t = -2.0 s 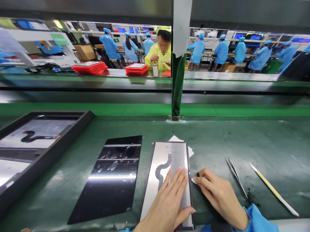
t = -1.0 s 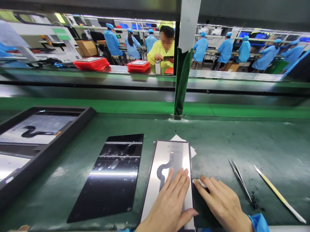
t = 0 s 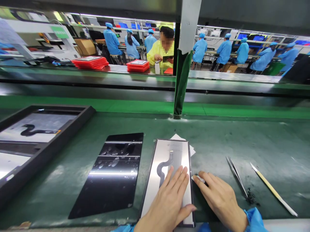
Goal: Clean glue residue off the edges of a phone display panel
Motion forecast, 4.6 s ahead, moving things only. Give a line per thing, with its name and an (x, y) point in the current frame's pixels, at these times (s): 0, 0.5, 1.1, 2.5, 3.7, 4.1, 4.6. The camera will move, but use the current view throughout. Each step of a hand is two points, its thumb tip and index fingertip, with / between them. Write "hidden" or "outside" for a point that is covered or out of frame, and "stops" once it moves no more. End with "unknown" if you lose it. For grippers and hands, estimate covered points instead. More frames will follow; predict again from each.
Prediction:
silver-backed display panel with flex cable: (169, 181) (169, 180) (169, 181) (169, 179) (167, 182) (161, 188) (161, 188)
small folded white wipe: (197, 178) (197, 178) (196, 179) (197, 179) (202, 182) (191, 195) (188, 193)
left hand: (194, 202)/(193, 175) (193, 202)/(193, 176) (191, 201)/(193, 175) (191, 201)/(193, 175) (186, 207)/(191, 180) (179, 217)/(186, 191) (180, 216)/(185, 190)
right hand: (203, 185)/(194, 178) (203, 185)/(194, 179) (202, 184)/(194, 179) (202, 186)/(193, 179) (204, 177)/(201, 183) (193, 187)/(192, 195) (190, 187)/(191, 196)

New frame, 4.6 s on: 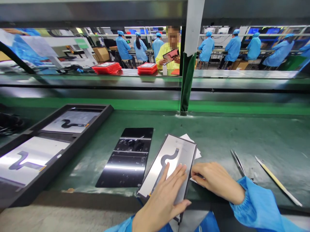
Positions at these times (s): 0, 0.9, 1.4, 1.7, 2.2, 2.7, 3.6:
silver-backed display panel with flex cable: (170, 173) (170, 173) (169, 173) (169, 172) (170, 173) (171, 171) (189, 164)
small folded white wipe: (193, 179) (193, 179) hidden hidden hidden (205, 167) (251, 168)
left hand: (186, 197)/(190, 175) (186, 198)/(190, 175) (185, 197)/(189, 175) (186, 197)/(190, 174) (187, 198)/(190, 174) (185, 200)/(189, 176) (178, 194)/(200, 184)
right hand: (195, 175)/(196, 181) (192, 173)/(193, 177) (192, 174)/(191, 175) (193, 173)/(191, 175) (192, 174)/(191, 178) (206, 161)/(206, 168) (253, 164)/(243, 167)

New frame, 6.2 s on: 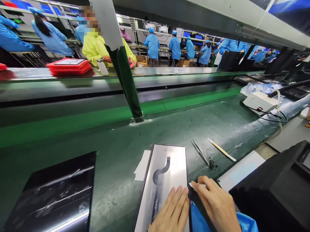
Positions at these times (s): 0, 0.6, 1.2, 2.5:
left hand: (190, 219)/(188, 199) (184, 215)/(189, 200) (182, 213)/(189, 199) (182, 211)/(188, 198)

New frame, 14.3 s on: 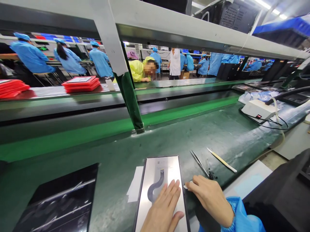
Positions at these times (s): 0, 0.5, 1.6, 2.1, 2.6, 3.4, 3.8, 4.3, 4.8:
silver-backed display panel with flex cable: (162, 197) (161, 189) (163, 198) stops
small folded white wipe: (186, 187) (184, 189) (186, 195) (186, 194) stops
right hand: (192, 188)/(188, 189) (188, 185)/(190, 190) (194, 191)/(193, 202) (196, 194)/(191, 201) (196, 194)/(191, 202) (197, 194)/(191, 201) (194, 193)/(191, 202) (192, 194)/(192, 196) (191, 192)/(190, 195)

